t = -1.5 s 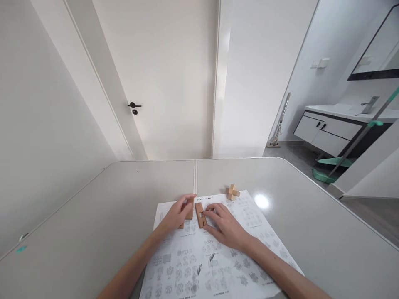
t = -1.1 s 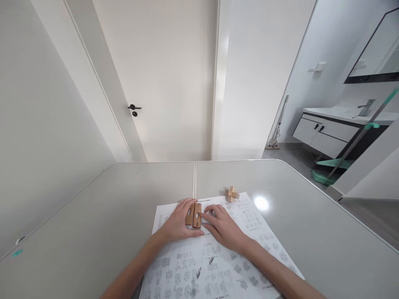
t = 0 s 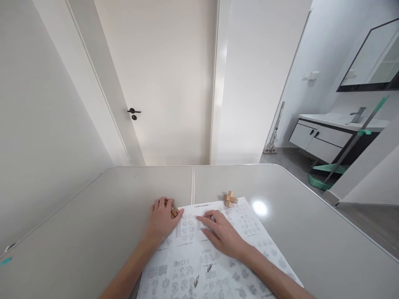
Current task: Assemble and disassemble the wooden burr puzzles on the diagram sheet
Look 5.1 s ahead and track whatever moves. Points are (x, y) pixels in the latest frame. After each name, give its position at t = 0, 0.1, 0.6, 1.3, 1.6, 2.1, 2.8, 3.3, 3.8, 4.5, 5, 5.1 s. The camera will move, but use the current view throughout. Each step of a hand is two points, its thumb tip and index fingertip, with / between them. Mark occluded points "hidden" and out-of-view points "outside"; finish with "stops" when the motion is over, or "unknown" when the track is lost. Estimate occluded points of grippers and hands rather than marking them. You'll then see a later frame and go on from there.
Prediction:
light wooden burr puzzle: (231, 199) (231, 199) (231, 199) (222, 198) (213, 207) (201, 222) (204, 224) (203, 227) (202, 222) (201, 218) (202, 226) (202, 227)
brown wooden piece with closed slot: (166, 204) (166, 204) (158, 218) stops
left hand: (181, 210)/(175, 204) (181, 210)/(175, 203) (187, 211)/(188, 204) (187, 213)/(191, 208) (194, 216)/(196, 209) (207, 235)/(207, 212) (209, 239)/(207, 213) (208, 240)/(208, 221) (208, 236)/(206, 214) (203, 229)/(202, 209) (207, 242)/(207, 217) (207, 244)/(207, 217)
right hand: (207, 231)/(197, 219) (207, 230)/(197, 220) (215, 215)/(212, 204) (220, 204)/(220, 198) (219, 204)/(217, 212) (211, 218)/(210, 225) (211, 228)/(208, 236) (209, 237)/(206, 244) (207, 230)/(206, 237) (211, 221)/(207, 227) (210, 233)/(208, 242) (210, 233)/(208, 243)

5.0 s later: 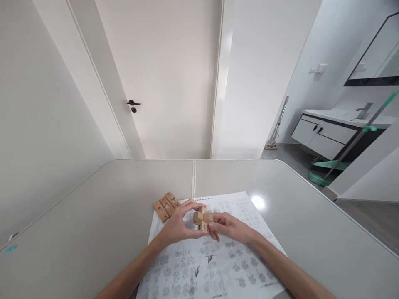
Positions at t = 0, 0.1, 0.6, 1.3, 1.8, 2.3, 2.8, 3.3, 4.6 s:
left hand: (207, 234)/(207, 210) (207, 236)/(208, 210) (205, 229)/(205, 204) (205, 223)/(201, 196) (208, 233)/(206, 201) (209, 233)/(207, 207) (209, 227)/(207, 201) (209, 225)/(205, 203) (209, 231)/(208, 210)
right hand: (210, 225)/(208, 234) (210, 226)/(208, 235) (209, 222)/(205, 229) (211, 210)/(206, 216) (210, 227)/(207, 235) (209, 226)/(211, 235) (206, 219)/(207, 220) (210, 215)/(204, 214) (211, 214)/(216, 227)

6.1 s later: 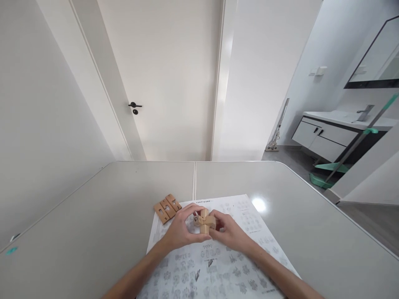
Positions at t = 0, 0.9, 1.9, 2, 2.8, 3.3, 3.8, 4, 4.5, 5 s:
light wooden burr puzzle: (204, 221) (206, 220) (204, 216) (204, 217) (205, 209) (211, 216) (204, 208) (204, 211) stops
left hand: (211, 239)/(208, 214) (212, 239)/(211, 212) (212, 233)/(210, 212) (214, 234)/(211, 213) (204, 212)/(208, 215) (212, 220)/(217, 219) (194, 204)/(199, 199) (202, 214)/(202, 199) (207, 223)/(207, 202) (203, 219)/(202, 200)
right hand: (207, 231)/(210, 229) (207, 228)/(202, 226) (210, 223)/(206, 223) (210, 223)/(206, 222) (208, 223)/(210, 206) (211, 225)/(207, 208) (211, 223)/(210, 204) (208, 228)/(208, 209) (211, 214)/(210, 208) (218, 205)/(212, 208)

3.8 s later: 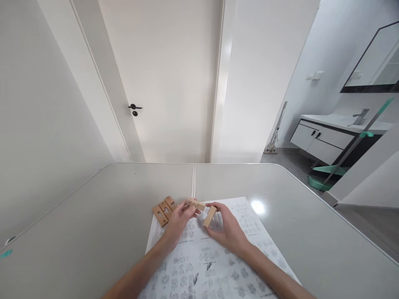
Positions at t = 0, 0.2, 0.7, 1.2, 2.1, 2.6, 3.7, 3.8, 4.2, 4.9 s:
light wooden burr puzzle: (203, 210) (203, 213) (203, 213) (205, 213) (208, 225) (205, 226) (202, 227) (202, 226) (197, 220) (187, 205)
left hand: (193, 206)/(198, 202) (201, 216)/(201, 201) (206, 225)/(206, 205) (202, 221)/(201, 202) (208, 254)/(209, 215) (209, 245)/(209, 214) (209, 243)/(209, 215) (209, 243)/(208, 217) (204, 229)/(202, 210) (194, 209)/(191, 198)
right hand: (210, 226)/(209, 206) (207, 230)/(207, 212) (210, 217)/(209, 210) (217, 207)/(211, 210) (217, 211)/(214, 215) (213, 216)/(207, 216) (214, 218)/(208, 215) (214, 218)/(207, 215) (214, 217)/(208, 215) (212, 220)/(207, 216)

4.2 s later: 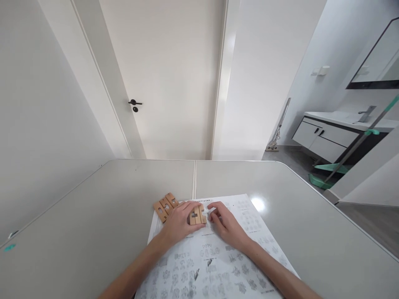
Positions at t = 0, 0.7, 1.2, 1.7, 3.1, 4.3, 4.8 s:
light wooden burr puzzle: (197, 216) (187, 201) (182, 205) (182, 206) (181, 203) stops
brown wooden piece with closed slot: (160, 211) (160, 211) (160, 211) (160, 211) hidden (156, 220) (173, 247)
brown notched wooden piece: (166, 205) (166, 205) (166, 205) (166, 205) hidden (160, 217) (179, 245)
brown notched wooden piece: (172, 200) hidden hidden hidden hidden (166, 213) (187, 241)
left hand: (204, 225)/(203, 206) (194, 205)/(192, 194) (190, 212)/(189, 199) (191, 214)/(189, 198) (188, 209)/(184, 192) (167, 222)/(165, 205) (187, 260)/(190, 225)

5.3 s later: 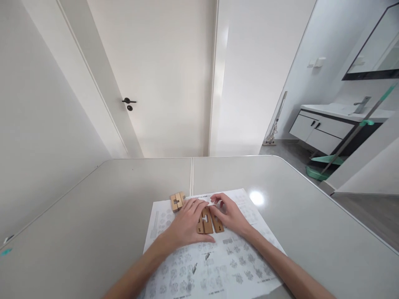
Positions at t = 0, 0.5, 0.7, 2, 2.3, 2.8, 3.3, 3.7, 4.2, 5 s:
brown wooden piece with closed slot: (200, 225) (199, 220) (198, 219) (198, 203) (204, 212) (201, 207) (204, 211) (200, 208) (201, 210) (201, 205)
brown notched wooden piece: (216, 220) (217, 220) (217, 214) (211, 213) (211, 217) (205, 210) (201, 210) (204, 210) (204, 211) (204, 205)
left hand: (217, 247)/(214, 206) (206, 239)/(204, 208) (204, 238)/(203, 206) (199, 212)/(198, 192) (206, 226)/(203, 197) (203, 221)/(198, 195) (206, 227)/(201, 197) (202, 224)/(198, 194) (204, 227)/(199, 195) (193, 204)/(194, 197)
right hand: (213, 206)/(212, 201) (222, 240)/(212, 209) (219, 231)/(213, 203) (212, 208)/(213, 219) (210, 210)/(208, 219) (213, 206)/(216, 220) (212, 209)/(215, 220) (213, 207)/(218, 220) (212, 208)/(218, 220) (213, 204)/(213, 215)

